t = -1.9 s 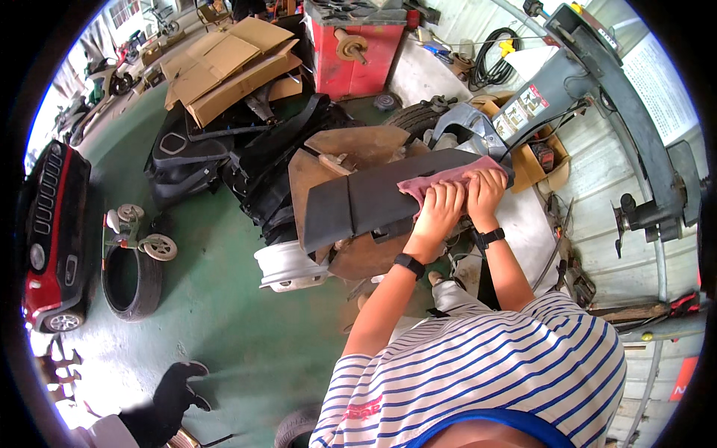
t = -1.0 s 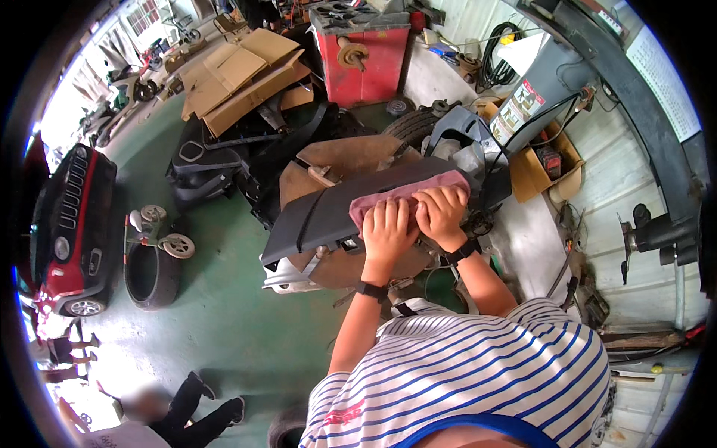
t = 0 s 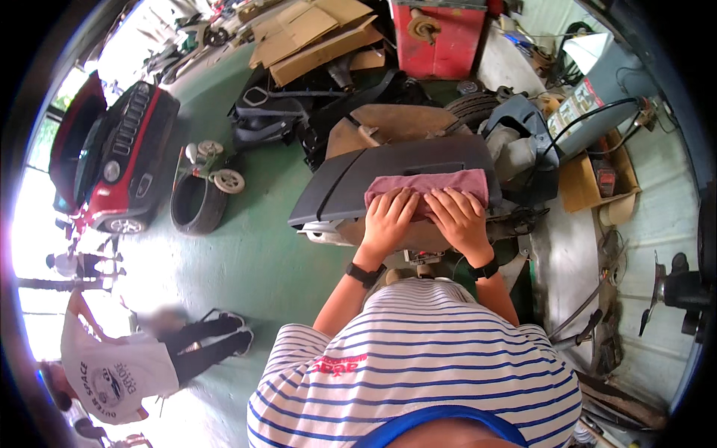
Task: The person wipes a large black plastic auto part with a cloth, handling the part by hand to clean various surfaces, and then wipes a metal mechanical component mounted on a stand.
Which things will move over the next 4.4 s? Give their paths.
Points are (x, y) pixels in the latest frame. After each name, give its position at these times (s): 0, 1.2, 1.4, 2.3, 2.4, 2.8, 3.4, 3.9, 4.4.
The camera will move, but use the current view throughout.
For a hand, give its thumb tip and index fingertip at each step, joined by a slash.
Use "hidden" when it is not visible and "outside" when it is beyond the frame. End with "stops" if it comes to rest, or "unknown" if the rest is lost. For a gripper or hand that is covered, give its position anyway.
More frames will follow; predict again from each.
pink cleaning cloth: (426, 186) (450, 131) (452, 125) (464, 134) (465, 135) (448, 176) (433, 212) (423, 217) (378, 185)
large black plastic auto part: (394, 186) (429, 154) (434, 147) (432, 160) (433, 155) (427, 153) stops
left hand: (409, 214)/(415, 193) (448, 127)/(435, 113) (447, 124)/(436, 110) (440, 143)/(440, 115) (441, 146)/(442, 117) (427, 185)/(429, 168) (413, 223)/(415, 211) (404, 233)/(405, 216) (381, 201)/(377, 185)
right hand: (433, 211)/(429, 195) (470, 120)/(472, 108) (470, 118)/(474, 105) (454, 157)/(468, 139) (445, 169)/(457, 152) (438, 189)/(445, 173) (435, 230)/(440, 215) (427, 230)/(432, 209) (385, 188)/(377, 164)

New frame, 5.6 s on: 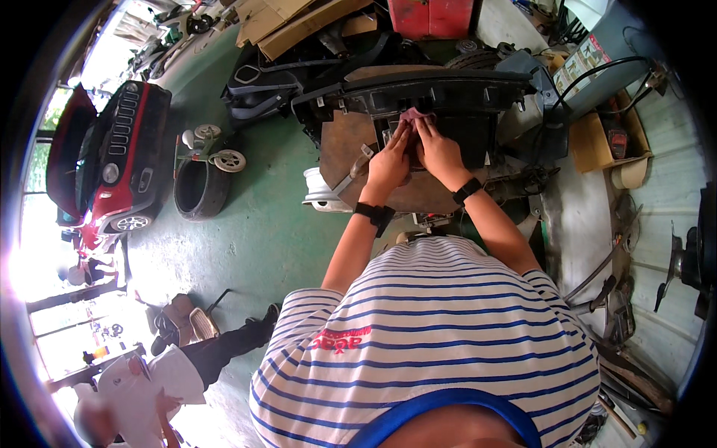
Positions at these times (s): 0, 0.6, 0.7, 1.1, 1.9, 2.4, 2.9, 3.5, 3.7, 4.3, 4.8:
pink cleaning cloth: (412, 125) (420, 133) (421, 133) (423, 162) (414, 128) (415, 131) (421, 149) (417, 154) (403, 133) (394, 137) (425, 137)
left hand: (406, 153)/(410, 128) (415, 163)/(414, 135) (415, 165)/(414, 138) (415, 191)/(415, 168) (416, 150)/(414, 123) (416, 152)/(416, 130) (420, 176)/(419, 151) (409, 192)/(407, 163) (402, 175)/(400, 144) (400, 185)/(396, 150) (419, 178)/(424, 143)
right hand: (419, 145)/(419, 118) (426, 154)/(422, 130) (426, 158)/(421, 135) (427, 180)/(422, 162) (431, 147)/(427, 124) (428, 152)/(427, 128) (433, 168)/(430, 147) (422, 180)/(419, 159) (409, 153)/(407, 131) (404, 154)/(398, 132) (442, 141)/(436, 127)

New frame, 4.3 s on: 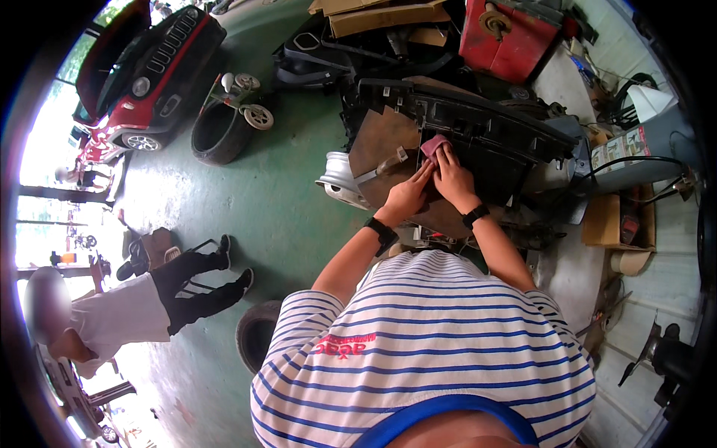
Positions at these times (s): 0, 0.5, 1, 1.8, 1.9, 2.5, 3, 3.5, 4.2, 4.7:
pink cleaning cloth: (434, 150) (462, 161) (463, 197) (437, 183) (439, 185) (453, 181) (431, 192) (426, 219) (458, 205) (453, 204)
left hand: (423, 196)/(432, 162) (443, 196)/(460, 165) (445, 217)/(455, 199) (430, 210)/(420, 180) (436, 208)/(438, 194) (416, 182)/(422, 171) (429, 158)/(433, 161) (409, 198)/(414, 179) (430, 201)/(435, 195) (433, 203)/(437, 170)
right hand: (437, 169)/(439, 146) (476, 170)/(475, 156) (489, 202)/(490, 191) (452, 172)/(445, 166) (454, 174)/(446, 168) (493, 169)/(487, 164) (452, 204)/(453, 183) (469, 216)/(474, 206) (469, 203)/(468, 179) (476, 207)/(475, 189)

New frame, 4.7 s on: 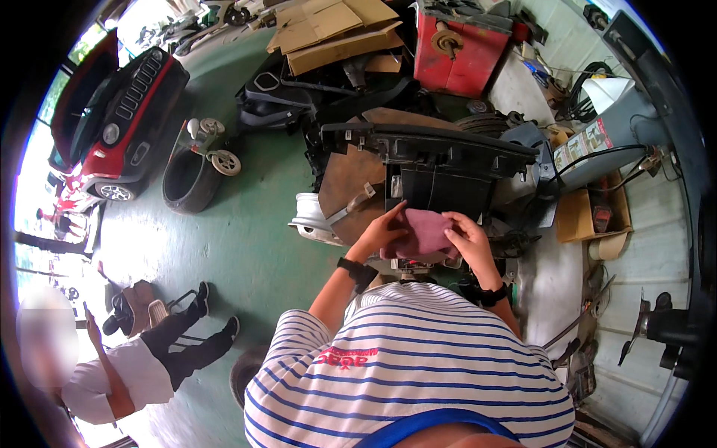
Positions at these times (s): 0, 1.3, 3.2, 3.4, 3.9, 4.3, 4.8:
pink cleaning cloth: (423, 233) (427, 135) (408, 175) (409, 179) (431, 161) (437, 169) (425, 213)
large black plastic auto part: (435, 164) (432, 169) (417, 183) (418, 185) (425, 170) (430, 172) (437, 166)
left hand: (404, 234)/(404, 202) (430, 151)/(401, 133) (397, 188)/(396, 163) (389, 189)/(391, 168) (412, 176)/(417, 162) (417, 179)/(423, 167) (410, 224)/(419, 217)
right hand: (446, 233)/(443, 216) (435, 152)/(443, 131) (430, 191)/(423, 182) (427, 192)/(421, 185) (439, 179)/(437, 166) (451, 180)/(449, 166) (443, 225)/(442, 212)

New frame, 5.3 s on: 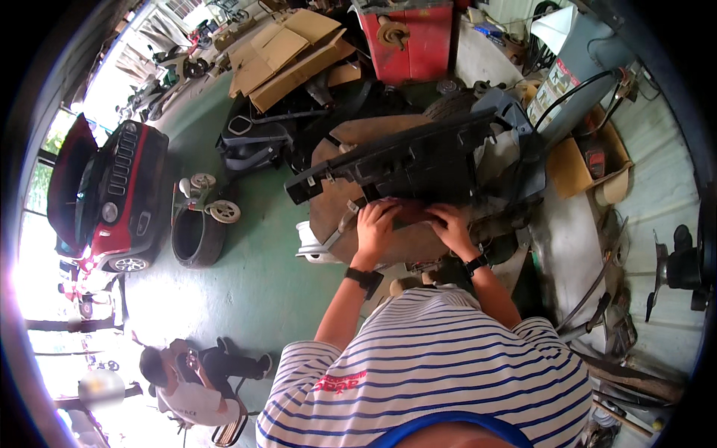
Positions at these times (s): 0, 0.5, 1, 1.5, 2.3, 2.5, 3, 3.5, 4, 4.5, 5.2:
pink cleaning cloth: (411, 211) (420, 183) (422, 182) (418, 183) (421, 191) (428, 191) (436, 175) (457, 231) (409, 253) (395, 251) (345, 171)
left hand: (390, 219)/(398, 208) (403, 202)/(415, 187) (408, 205)/(417, 188) (410, 200)/(418, 185) (410, 205)/(416, 193) (412, 210)/(415, 195) (428, 205)/(432, 179) (440, 226)/(447, 215) (389, 256)/(382, 241) (370, 266)/(361, 255) (334, 187)/(317, 162)
right hand: (432, 221)/(428, 212) (439, 180)/(437, 169) (433, 180)/(435, 167) (433, 191)/(438, 170) (439, 194)/(429, 165) (444, 189)/(443, 170) (453, 186)/(451, 177) (471, 243)/(475, 232) (436, 257)/(432, 244) (414, 237)/(414, 228) (364, 149)/(366, 141)

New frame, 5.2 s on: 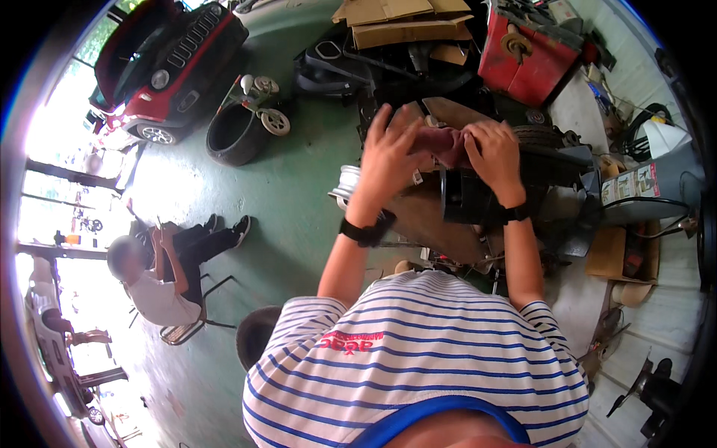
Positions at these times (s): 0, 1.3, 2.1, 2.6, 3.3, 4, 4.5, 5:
pink cleaning cloth: (441, 144) (430, 201) (418, 218) (441, 260) (494, 275) (622, 337) (660, 399) (659, 391)
left hand: (422, 153)/(421, 123) (403, 147)/(412, 147) (402, 189)/(398, 178) (433, 258)/(444, 244) (489, 258)/(498, 250) (618, 298)/(617, 307) (656, 384)/(671, 373) (671, 375)/(664, 380)
right hand: (468, 135)/(472, 129) (451, 213)/(448, 215) (437, 233)/(439, 231) (456, 262)/(460, 260) (498, 274)/(496, 272) (602, 355)/(608, 358) unknown

